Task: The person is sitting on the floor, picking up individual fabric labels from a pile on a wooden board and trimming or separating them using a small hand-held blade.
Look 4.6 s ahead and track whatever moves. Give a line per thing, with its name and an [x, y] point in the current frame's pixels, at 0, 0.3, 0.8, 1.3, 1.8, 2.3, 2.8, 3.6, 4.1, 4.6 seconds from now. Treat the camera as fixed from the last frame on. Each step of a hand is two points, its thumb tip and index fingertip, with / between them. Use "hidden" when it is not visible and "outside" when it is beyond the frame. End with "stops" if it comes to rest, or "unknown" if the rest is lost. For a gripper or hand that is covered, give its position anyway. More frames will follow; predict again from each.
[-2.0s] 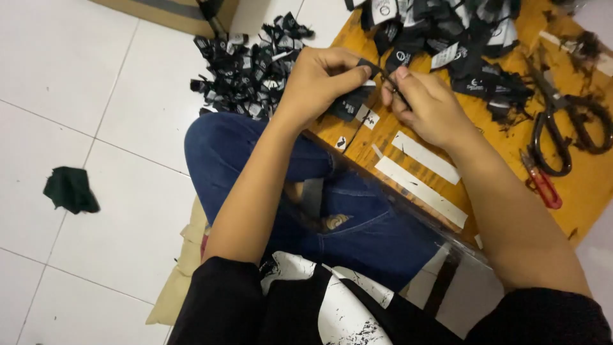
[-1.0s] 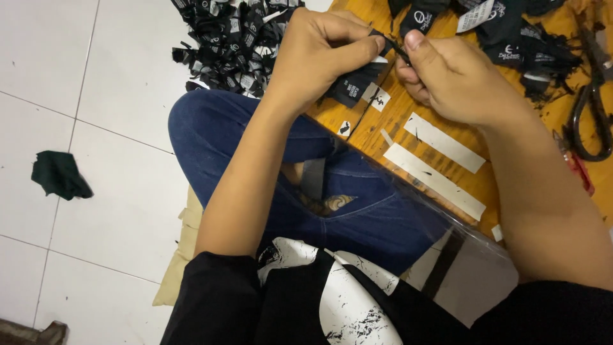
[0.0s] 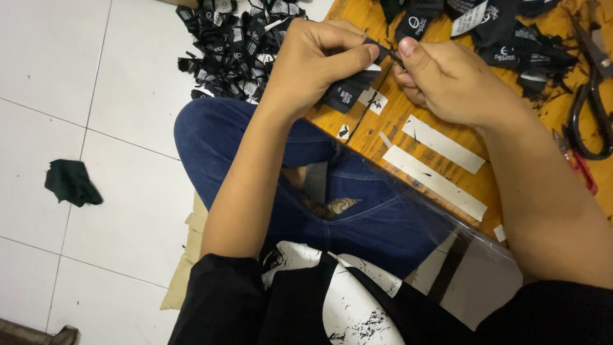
black thread snips: [397, 59] [399, 62] [395, 65] [394, 64] [392, 63] [451, 43] [441, 57] [447, 43] [452, 43] [464, 28]
black fabric label bundle with white tag: [356, 79] [358, 80] [361, 86] [361, 86] [362, 87] [378, 69] [378, 66] [386, 68] [390, 66] [384, 61]
left hand: [373, 54]/[377, 52] [379, 59]/[377, 65] [382, 68]/[383, 70] [382, 69]/[383, 71] [382, 71]/[383, 72] [387, 77]/[388, 57] [390, 79]/[389, 43] [386, 78]/[389, 51] [403, 70]/[409, 59] [388, 66]/[397, 61]
right hand: [404, 43]/[414, 91] [405, 46]/[406, 90] [402, 51]/[408, 96] [402, 50]/[410, 97] [398, 49]/[407, 96] [428, 64]/[407, 48] [396, 75]/[397, 69] [403, 69]/[402, 55] [397, 69]/[408, 56] [421, 48]/[419, 43]

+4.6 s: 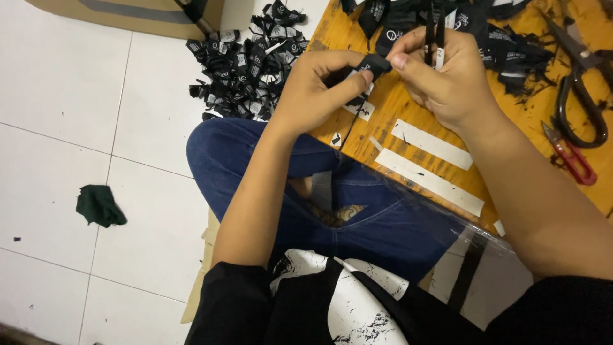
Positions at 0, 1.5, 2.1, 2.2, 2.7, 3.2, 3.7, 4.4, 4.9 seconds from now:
black thread snips: [434, 40] [420, 67] [432, 54] [430, 54] [434, 42] [436, 52] [384, 67] [385, 71] [384, 63]
black fabric label bundle with white tag: [365, 75] [359, 73] [360, 74] [360, 74] [362, 77] [357, 69] [346, 66] [352, 70] [343, 58]
left hand: [367, 79]/[376, 74] [377, 94]/[373, 71] [381, 97]/[374, 70] [381, 97]/[376, 70] [382, 95]/[372, 70] [374, 85]/[368, 63] [370, 78]/[362, 56] [375, 82]/[362, 61] [365, 70]/[355, 54]
right hand: [397, 61]/[395, 56] [387, 80]/[382, 75] [396, 71]/[393, 65] [395, 73]/[391, 69] [397, 63]/[395, 61] [437, 34]/[401, 57] [393, 48]/[384, 98] [388, 50]/[387, 101] [395, 44]/[386, 91]

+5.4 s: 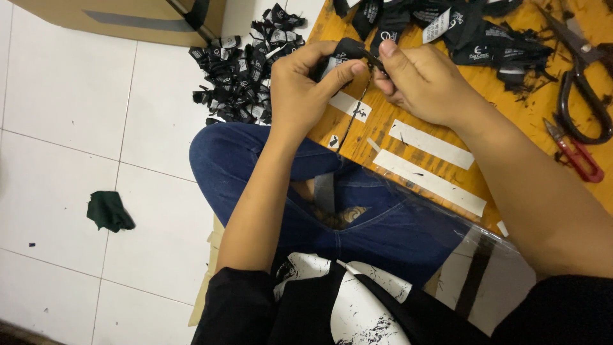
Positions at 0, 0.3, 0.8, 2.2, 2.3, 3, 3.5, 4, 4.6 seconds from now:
black thread snips: [376, 62] [374, 60] [376, 59] [411, 45] [414, 41] [407, 49] [406, 49] [417, 33] [415, 40]
black fabric label bundle with white tag: [338, 58] [338, 57] [339, 57] [349, 77] [350, 76] [350, 80] [350, 84] [350, 83] [346, 74]
left hand: [359, 66]/[348, 55] [361, 66]/[349, 55] [360, 67]/[349, 55] [370, 94]/[367, 60] [368, 93]/[365, 61] [371, 96]/[352, 31] [370, 99]/[363, 51] [372, 98]/[365, 73] [363, 90]/[357, 67]
right hand: [384, 46]/[382, 92] [381, 49]/[389, 97] [385, 45]/[390, 91] [380, 66]/[377, 66] [382, 62]/[379, 63] [378, 69]/[374, 65] [375, 70]/[374, 68] [388, 50]/[383, 49] [381, 66]/[377, 61]

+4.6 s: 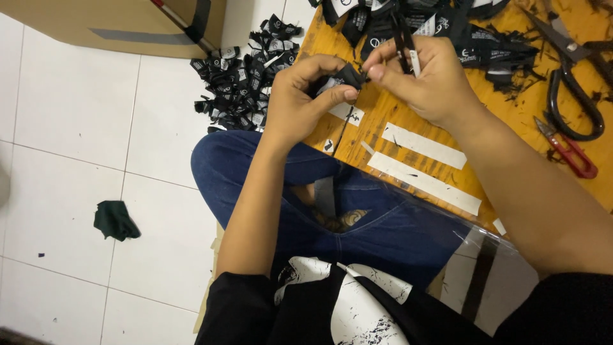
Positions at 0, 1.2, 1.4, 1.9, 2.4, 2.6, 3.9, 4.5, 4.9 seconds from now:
black thread snips: [404, 46] [369, 67] [369, 69] [367, 70] [368, 68] [372, 68] [389, 53] [401, 43] [400, 51]
black fabric label bundle with white tag: [339, 80] [332, 69] [332, 70] [332, 70] [332, 70] [335, 74] [340, 75] [462, 224] hidden
left hand: [356, 95]/[349, 73] [348, 84]/[338, 62] [348, 84]/[338, 62] [348, 84]/[337, 60] [347, 85]/[338, 64] [350, 89]/[341, 65] [354, 89]/[347, 70] [434, 231]/[455, 218] [417, 221]/[399, 199]
right hand: [372, 71]/[369, 67] [379, 57]/[369, 94] [377, 59]/[371, 96] [373, 60]/[372, 97] [373, 57]/[376, 95] [377, 54]/[375, 96] [398, 35]/[389, 76] [411, 27]/[396, 73] [411, 33]/[392, 79]

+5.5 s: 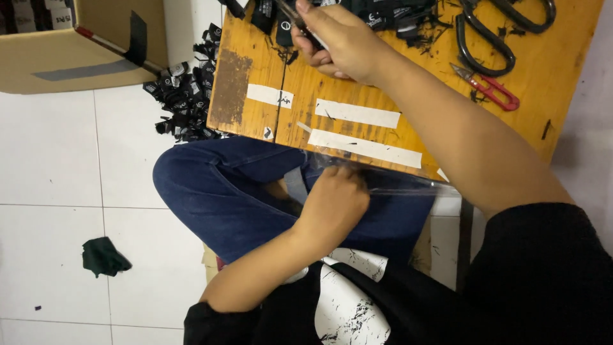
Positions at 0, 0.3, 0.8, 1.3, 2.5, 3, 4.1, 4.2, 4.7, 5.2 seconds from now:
black thread snips: [301, 25] [303, 25] [328, 34] outside outside outside [348, 50] [347, 49] [341, 52] [315, 46]
black fabric label bundle with grey-white tag: hidden hidden hidden hidden [427, 10] outside [274, 74] [273, 74] [275, 85] [270, 77]
left hand: [357, 192]/[355, 185] [359, 208]/[353, 208] [373, 219]/[380, 187] outside outside outside [288, 70]/[288, 66] [280, 66]/[286, 69] [286, 76]/[289, 70] [278, 66]/[282, 63]
right hand: [299, 5]/[304, 53] [303, 3]/[308, 50] outside/[321, 48] outside [436, 7]/outside outside [295, 65]/[344, 70] [296, 61]/[344, 68] [291, 68]/[334, 77] [317, 20]/[333, 71]

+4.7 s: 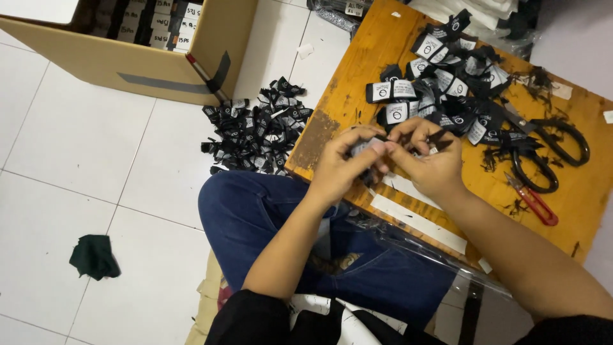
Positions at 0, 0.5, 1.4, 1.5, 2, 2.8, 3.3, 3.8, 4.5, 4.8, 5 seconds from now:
black thread snips: [434, 144] [406, 130] [391, 141] stops
right hand: [384, 142]/[421, 160] [417, 114]/[412, 153] [401, 123]/[412, 168] [399, 123]/[414, 171] [398, 133]/[410, 170] stops

